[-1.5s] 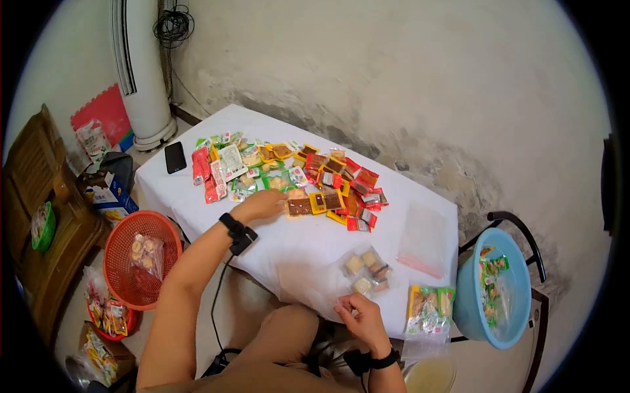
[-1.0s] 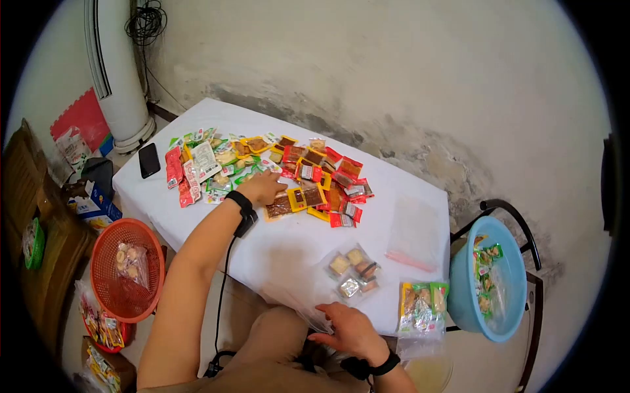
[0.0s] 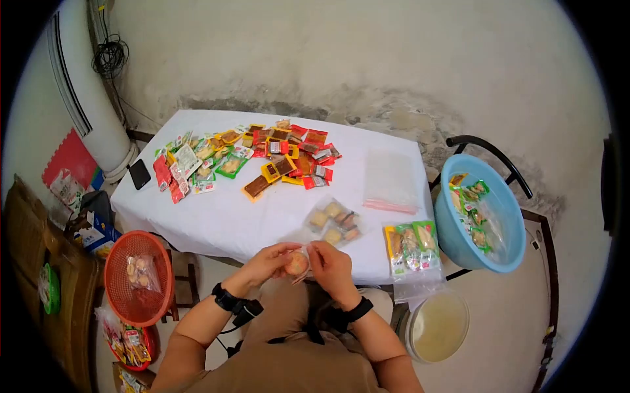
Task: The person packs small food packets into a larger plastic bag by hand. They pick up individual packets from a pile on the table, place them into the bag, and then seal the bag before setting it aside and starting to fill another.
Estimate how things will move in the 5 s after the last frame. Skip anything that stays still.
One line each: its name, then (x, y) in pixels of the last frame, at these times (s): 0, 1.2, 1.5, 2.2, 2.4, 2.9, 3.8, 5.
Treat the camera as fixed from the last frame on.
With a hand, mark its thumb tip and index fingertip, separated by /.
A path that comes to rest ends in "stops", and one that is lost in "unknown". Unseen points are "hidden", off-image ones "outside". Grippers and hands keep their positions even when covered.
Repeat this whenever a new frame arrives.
clear zip bag of small pastries: (320, 234) (318, 232) (313, 236) (307, 237) (309, 237) (308, 234) (318, 236) (321, 228)
round pastry in clear wrapper: (296, 263) (319, 214) stops
dark layered snack in clear wrapper: hidden hidden hidden (307, 125) (309, 124) (283, 271) (335, 241) hidden
left hand: (291, 255)/(298, 249) (317, 234)/(322, 211) (310, 244)/(313, 231) (283, 270)/(292, 258) (284, 270)/(288, 263) (274, 269)/(277, 255) (326, 239)/(340, 234) (246, 139)/(237, 136)
right hand: (309, 249)/(311, 244) (330, 212)/(330, 198) (312, 147)/(317, 141) (300, 128)/(308, 122) (304, 130)/(309, 122) (284, 286)/(282, 259) (302, 268)/(304, 266) (324, 261)/(326, 260)

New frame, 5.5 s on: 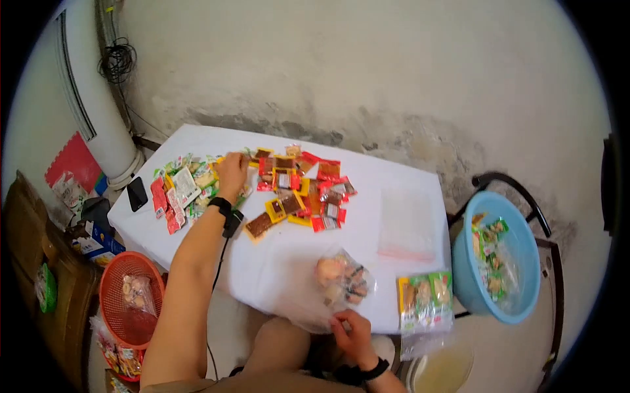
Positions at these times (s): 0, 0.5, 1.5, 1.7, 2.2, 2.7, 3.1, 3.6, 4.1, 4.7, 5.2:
clear zip bag of small pastries: (325, 289) (334, 296) (337, 291) (336, 296) (335, 296) (341, 280) (343, 286) (341, 290) (346, 296) (347, 299) (339, 296)
yellow square cake in clear wrapper: (246, 163) (284, 319) (343, 269) (347, 279) (347, 278) (347, 278) (347, 278) (347, 278) (347, 278) hidden hidden
round pastry in clear wrapper: (293, 151) (293, 151) (293, 151) (293, 151) (293, 151) (287, 149) (281, 147) (272, 143) (311, 320) (357, 304) (349, 296)
left hand: (244, 159)/(242, 154) (281, 322)/(289, 313) (335, 278)/(331, 254) (330, 305)/(332, 277) (254, 191)/(257, 183) (306, 151)/(302, 139) (298, 162)/(295, 157) (267, 138)/(268, 134) (305, 322)/(313, 307) (358, 307)/(362, 286) (289, 280)/(299, 271)
right hand: (332, 319)/(333, 316) (325, 319)/(329, 310) (318, 325)/(318, 318) (327, 322)/(326, 315) (335, 322)/(336, 316) (358, 320)/(352, 312) (361, 321)/(355, 315) (355, 316)/(352, 314) (338, 318)/(339, 310) (329, 326)/(331, 319) (344, 314)/(344, 306)

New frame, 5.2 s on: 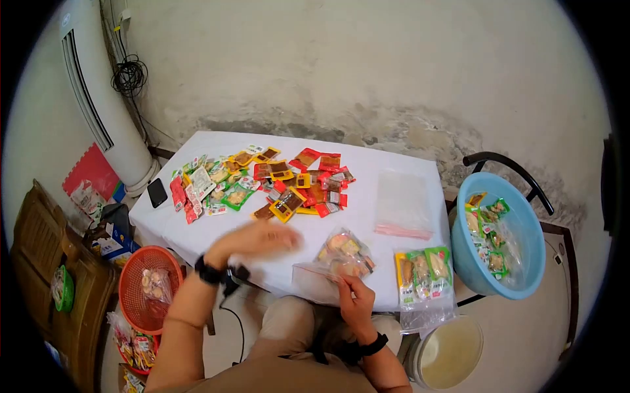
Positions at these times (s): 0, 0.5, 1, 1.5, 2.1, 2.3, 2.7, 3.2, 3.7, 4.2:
clear zip bag of small pastries: (335, 263) (338, 258) (338, 256) (335, 261) (335, 266) (335, 265) (336, 267) (333, 268) (346, 247) (336, 254)
yellow square cake in clear wrapper: hidden hidden (285, 161) (263, 190) (346, 265) (341, 265) hidden hidden hidden hidden
left hand: (289, 244)/(298, 239) (300, 165)/(288, 157) (286, 166)/(288, 158) (256, 191)/(265, 173) (335, 268)/(344, 255) (330, 256)/(330, 241) (323, 290)/(325, 266) (287, 276)/(303, 261) (313, 251)/(322, 245) (319, 214)/(320, 209)
right hand: (340, 280)/(340, 273) (339, 285)/(337, 277) (346, 280)/(342, 275) (340, 278)/(339, 272) (318, 294)/(317, 286) (319, 295)/(317, 286) (325, 296)/(326, 286) (341, 290)/(344, 279) (371, 223)/(372, 212) (386, 226)/(386, 220)

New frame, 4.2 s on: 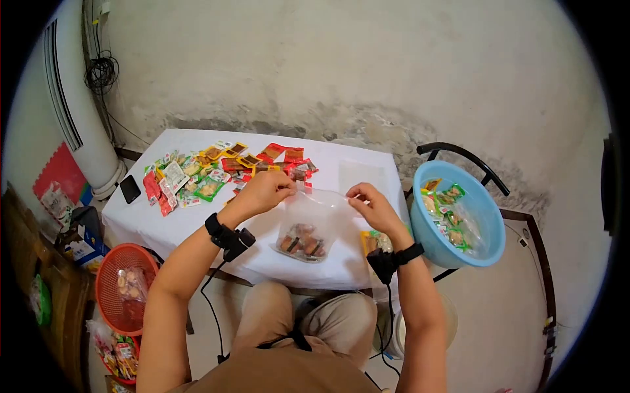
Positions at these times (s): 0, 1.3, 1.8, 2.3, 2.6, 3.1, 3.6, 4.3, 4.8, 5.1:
clear zip bag of small pastries: (309, 226) (305, 228) (304, 234) (307, 234) (307, 232) (300, 236) (294, 238) (171, 266) (113, 287) (128, 286)
left hand: (292, 190)/(292, 187) (276, 190)/(276, 191) (332, 207)/(328, 201) (315, 203)/(311, 202) (288, 201)/(285, 199) (283, 199)/(281, 196) (276, 205)/(278, 202) (164, 225)/(170, 225) (105, 259)/(108, 262) (111, 282)/(116, 285)
right hand: (350, 200)/(350, 195) (348, 205)/(347, 205) (337, 202)/(338, 202) (341, 204)/(341, 203) (347, 204)/(347, 204) (300, 202)/(301, 190) (332, 209)/(337, 207) (328, 222)/(329, 225) (300, 249)/(301, 251) (297, 259)/(298, 260)

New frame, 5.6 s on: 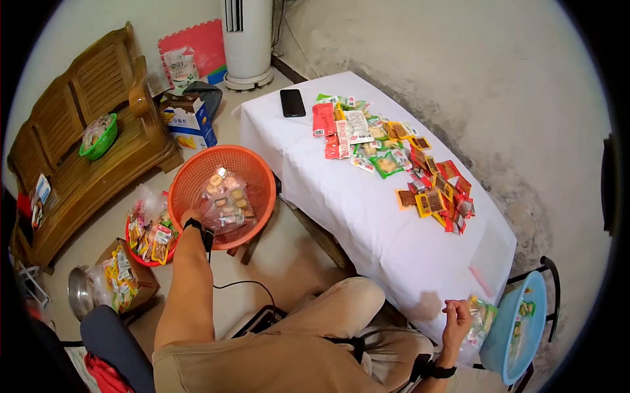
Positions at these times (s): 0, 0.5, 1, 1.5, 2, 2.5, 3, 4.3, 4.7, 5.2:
clear zip bag of small pastries: (224, 208) (232, 205) (238, 203) stops
clear bag of green and yellow packets: (478, 321) (478, 321) (478, 321) (478, 321) (486, 323) (481, 314) (473, 310) (476, 238) (490, 230) (481, 216)
left hand: (200, 204)/(195, 208) (230, 215)/(228, 198) (233, 198)/(222, 184) (357, 214)/(364, 192) (439, 311)/(458, 299) (456, 308)/(452, 307) (464, 310)/(471, 290) (472, 233)/(472, 228) (486, 224)/(486, 220) (480, 216)/(476, 203)
right hand: (448, 302)/(446, 303) (446, 302)/(443, 303) (440, 304)/(438, 303) (446, 349)/(473, 330) (471, 347)/(481, 336) (466, 335)/(482, 326) (467, 328)/(477, 327) (482, 283)/(486, 278) (486, 289)/(485, 290) (497, 292)/(498, 292)

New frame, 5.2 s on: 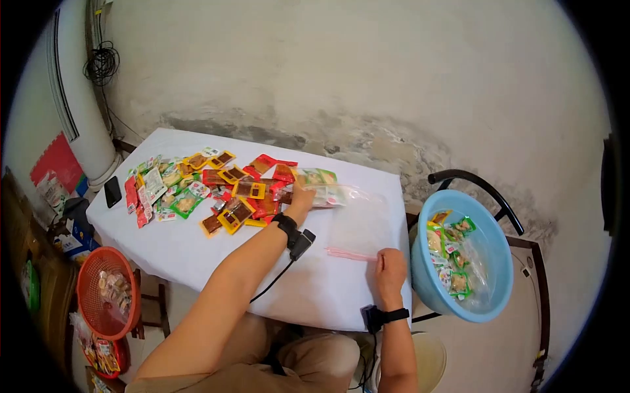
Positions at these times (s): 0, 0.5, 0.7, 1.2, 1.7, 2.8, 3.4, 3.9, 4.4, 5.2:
clear zip bag with red seal: (356, 226) (338, 249) (316, 263) (302, 264) (302, 265) (307, 260) (304, 265) (293, 271) (306, 280) (287, 288)
yellow-edged brown snack packet: (235, 214) (235, 214) (235, 214) (235, 214) (235, 214) (236, 209) (246, 291) (284, 281) (321, 280) (318, 288)
left hand: (316, 188)/(306, 177) (315, 279)/(312, 259) (294, 286)/(295, 283) (281, 283)/(281, 284) (272, 277)/(268, 277) (237, 224)/(232, 208) (233, 290)/(241, 290) (277, 284)/(283, 279) (305, 280)/(316, 273) (255, 313)/(268, 308)
right hand: (379, 255)/(379, 254) (335, 285)/(334, 283) (300, 295)/(301, 292) (295, 295)/(297, 295) (301, 293)/(302, 291) (307, 292)/(306, 282) (298, 286)/(298, 281) (277, 298)/(274, 286) (272, 298)/(270, 289) (285, 296)/(285, 285)

